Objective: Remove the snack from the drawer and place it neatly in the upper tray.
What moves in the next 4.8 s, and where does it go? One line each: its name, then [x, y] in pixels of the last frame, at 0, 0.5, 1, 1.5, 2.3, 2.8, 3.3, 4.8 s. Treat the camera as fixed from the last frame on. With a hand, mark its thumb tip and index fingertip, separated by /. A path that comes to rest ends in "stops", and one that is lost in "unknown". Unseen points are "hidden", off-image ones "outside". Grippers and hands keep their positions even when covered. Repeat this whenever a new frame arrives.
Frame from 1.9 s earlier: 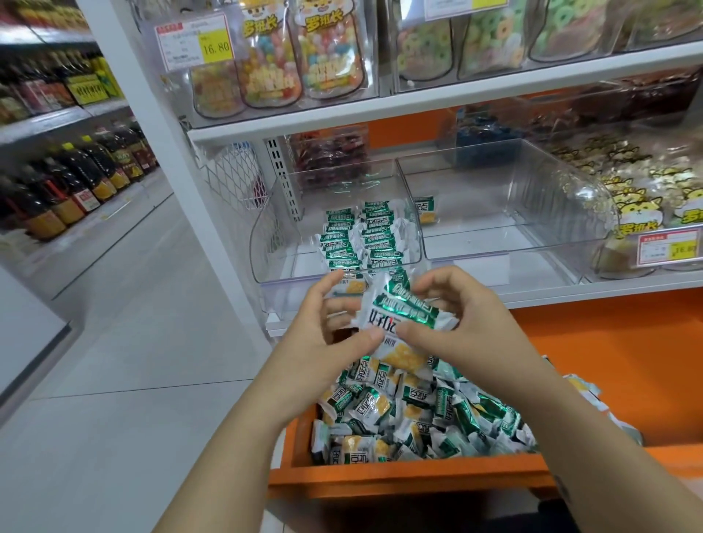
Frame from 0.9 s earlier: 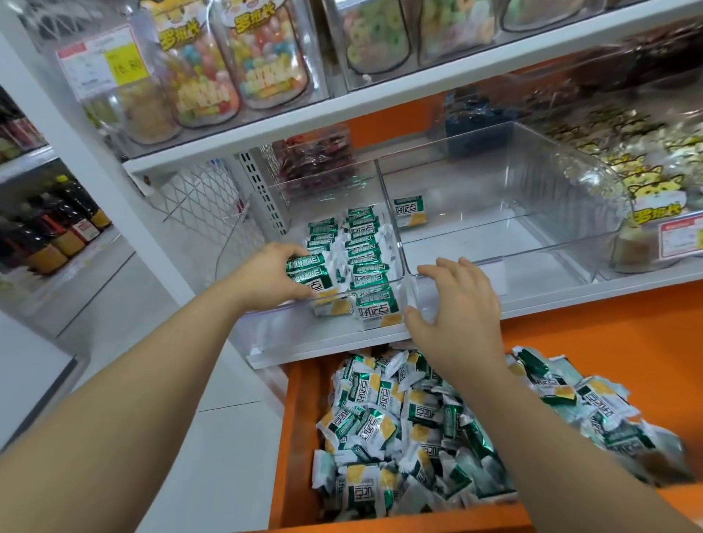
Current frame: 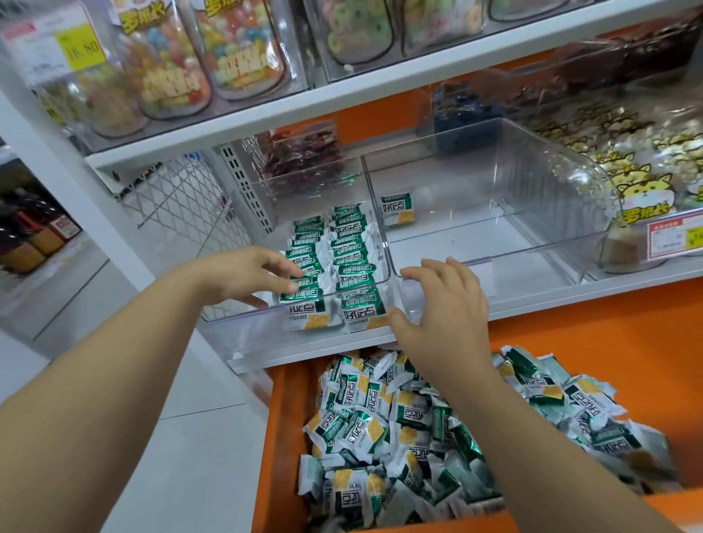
green and white snack packets: hidden hidden hidden hidden [401, 418] [325, 432] [321, 432] [255, 368]
left hand: [299, 288]/[306, 279] [309, 302]/[315, 290] [325, 284]/[325, 273] [303, 400]/[311, 391] [304, 423]/[316, 413] [326, 426]/[324, 394] [324, 427]/[323, 395] [273, 399]/[257, 302]
right hand: [391, 300]/[400, 263] [387, 299]/[396, 264] [389, 301]/[394, 268] [353, 396]/[344, 381] [393, 432]/[393, 427] [340, 407]/[348, 407] [431, 396]/[428, 364] [252, 418]/[215, 322]

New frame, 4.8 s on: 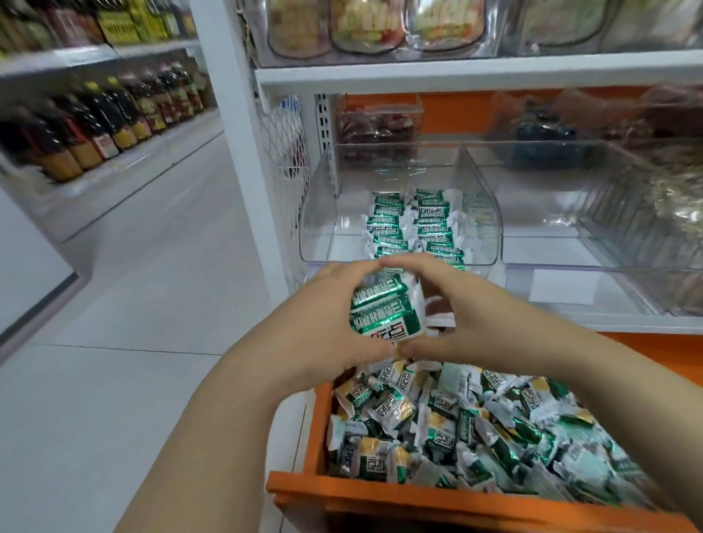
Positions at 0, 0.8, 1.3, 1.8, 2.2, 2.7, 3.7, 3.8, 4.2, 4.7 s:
green and white snack packets: [386, 309] [354, 183] [353, 195] [352, 209] stops
green and white snack packets: hidden hidden hidden hidden hidden hidden [436, 392] [430, 380] [401, 383] [387, 369]
left hand: [403, 341]/[395, 249] [300, 222]/[302, 201] [297, 214]/[301, 214] [299, 215]/[302, 216] [302, 217]/[305, 215] [317, 307]/[320, 317] [345, 369]/[352, 347] [365, 369]/[373, 347] [414, 403]/[397, 388] [365, 380]/[354, 364]
right hand: [388, 352]/[368, 256] [347, 197]/[358, 164] [344, 212]/[352, 183] [358, 202]/[352, 197] [352, 196]/[344, 199] [359, 297]/[351, 298] [445, 410]/[423, 378] [432, 401]/[418, 372] [400, 381]/[395, 359] [407, 358]/[407, 364]

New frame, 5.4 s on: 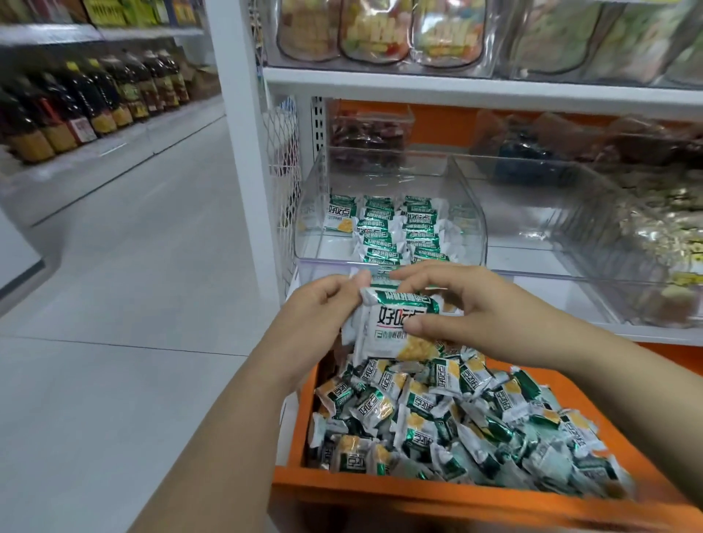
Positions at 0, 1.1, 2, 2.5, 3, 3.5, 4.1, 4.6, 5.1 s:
green and white snack packets: [395, 325] [340, 197] [338, 224] [339, 231] [337, 225] stops
green and white snack packets: hidden hidden hidden hidden hidden [373, 403] [373, 403] [371, 412] [370, 387]
left hand: [381, 272]/[383, 299] [300, 243]/[294, 232] [298, 234]/[297, 230] [299, 235]/[297, 231] [308, 304]/[309, 313] [318, 373]/[327, 348] [320, 377]/[328, 358] [322, 378]/[328, 358] [350, 391]/[352, 353]
right hand: [398, 325]/[392, 305] [340, 205]/[347, 171] [338, 229]/[336, 197] [336, 219]/[331, 207] [362, 308]/[358, 310] [392, 395]/[372, 363] [380, 373]/[372, 347] [375, 421]/[361, 400] [375, 412]/[383, 376]

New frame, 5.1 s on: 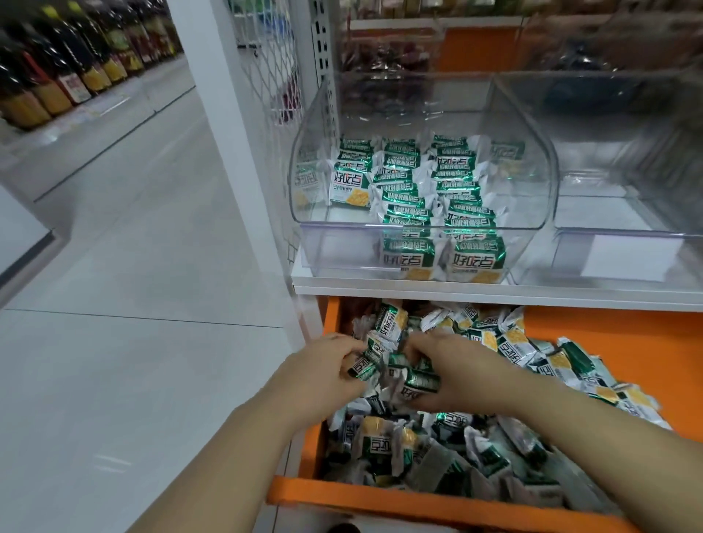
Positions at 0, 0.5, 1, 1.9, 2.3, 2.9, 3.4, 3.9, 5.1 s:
green and white snack packets: [395, 376] [437, 312] [400, 277] [344, 158] [348, 197] [347, 200] [345, 195] stops
left hand: [370, 381]/[372, 334] [456, 339]/[430, 267] [413, 291]/[389, 242] [301, 210]/[305, 180] [299, 206]/[310, 187] [301, 207]/[312, 185] [304, 264]/[300, 268] [350, 371]/[356, 342] [440, 368]/[420, 344]
right hand: [402, 405]/[410, 362] [437, 351]/[424, 260] [380, 331]/[364, 164] [343, 181]/[352, 132] [344, 203]/[333, 161] [349, 194]/[335, 168] [381, 246]/[370, 244] [458, 382]/[444, 340] [416, 388]/[413, 346]

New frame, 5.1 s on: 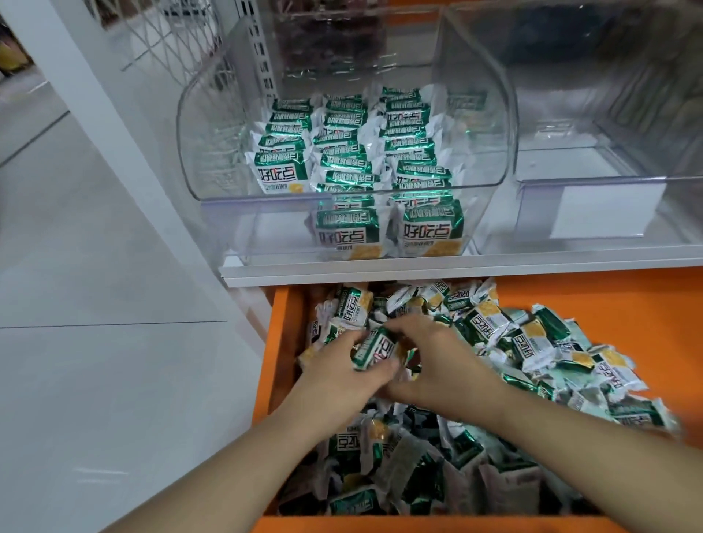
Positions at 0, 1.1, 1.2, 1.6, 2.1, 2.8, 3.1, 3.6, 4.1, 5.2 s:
green and white snack packets: [376, 348] [378, 348] [387, 342] [454, 288] [399, 299] [273, 137] [257, 128] [277, 183] [275, 184] [271, 188]
left hand: [400, 357]/[380, 330] [356, 351]/[346, 318] [359, 346]/[352, 316] [392, 272]/[415, 275] [483, 333]/[389, 205] [137, 151]/[114, 95] [170, 190]/[169, 142] [189, 188]/[199, 151] [192, 191]/[197, 149] [273, 334]/[285, 324]
right hand: [374, 383]/[369, 335] [441, 365]/[451, 371] [459, 367]/[470, 372] [474, 385]/[541, 410] [495, 406]/[490, 366] [268, 179]/[242, 88] [255, 149]/[260, 89] [276, 200]/[262, 151] [264, 189]/[260, 161] [425, 352]/[416, 334]

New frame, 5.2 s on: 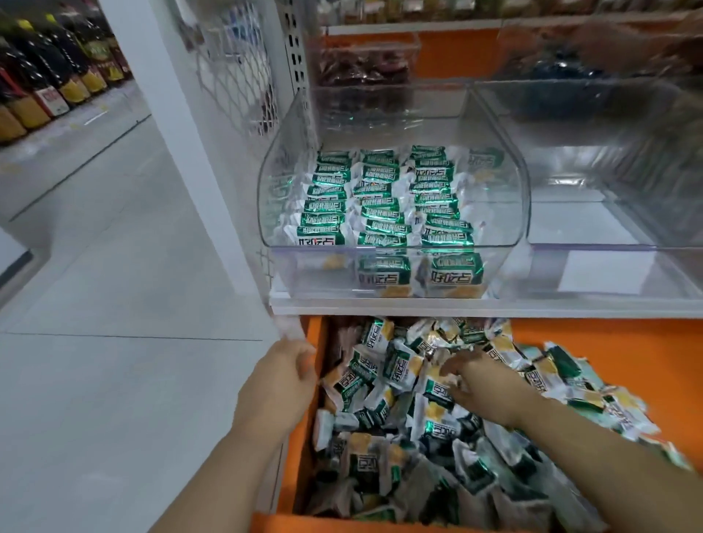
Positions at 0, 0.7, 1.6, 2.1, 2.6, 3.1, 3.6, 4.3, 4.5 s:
green and white snack packets: hidden [453, 381] [383, 354] [379, 350] [408, 315] [338, 186] [317, 207] [296, 229] [298, 232]
left hand: [311, 358]/[321, 349] [325, 364]/[325, 340] [386, 367]/[383, 335] [384, 365]/[383, 334] [361, 318]/[384, 286] [237, 241]/[249, 206] [248, 242]/[259, 213] [245, 244]/[258, 221] [246, 244]/[260, 222]
right hand: [444, 382]/[435, 365] [444, 388]/[447, 380] [443, 423]/[407, 392] [444, 399]/[450, 377] [430, 342]/[427, 279] [330, 196]/[333, 128] [311, 200]/[311, 177] [292, 239]/[309, 213] [325, 236]/[310, 216]

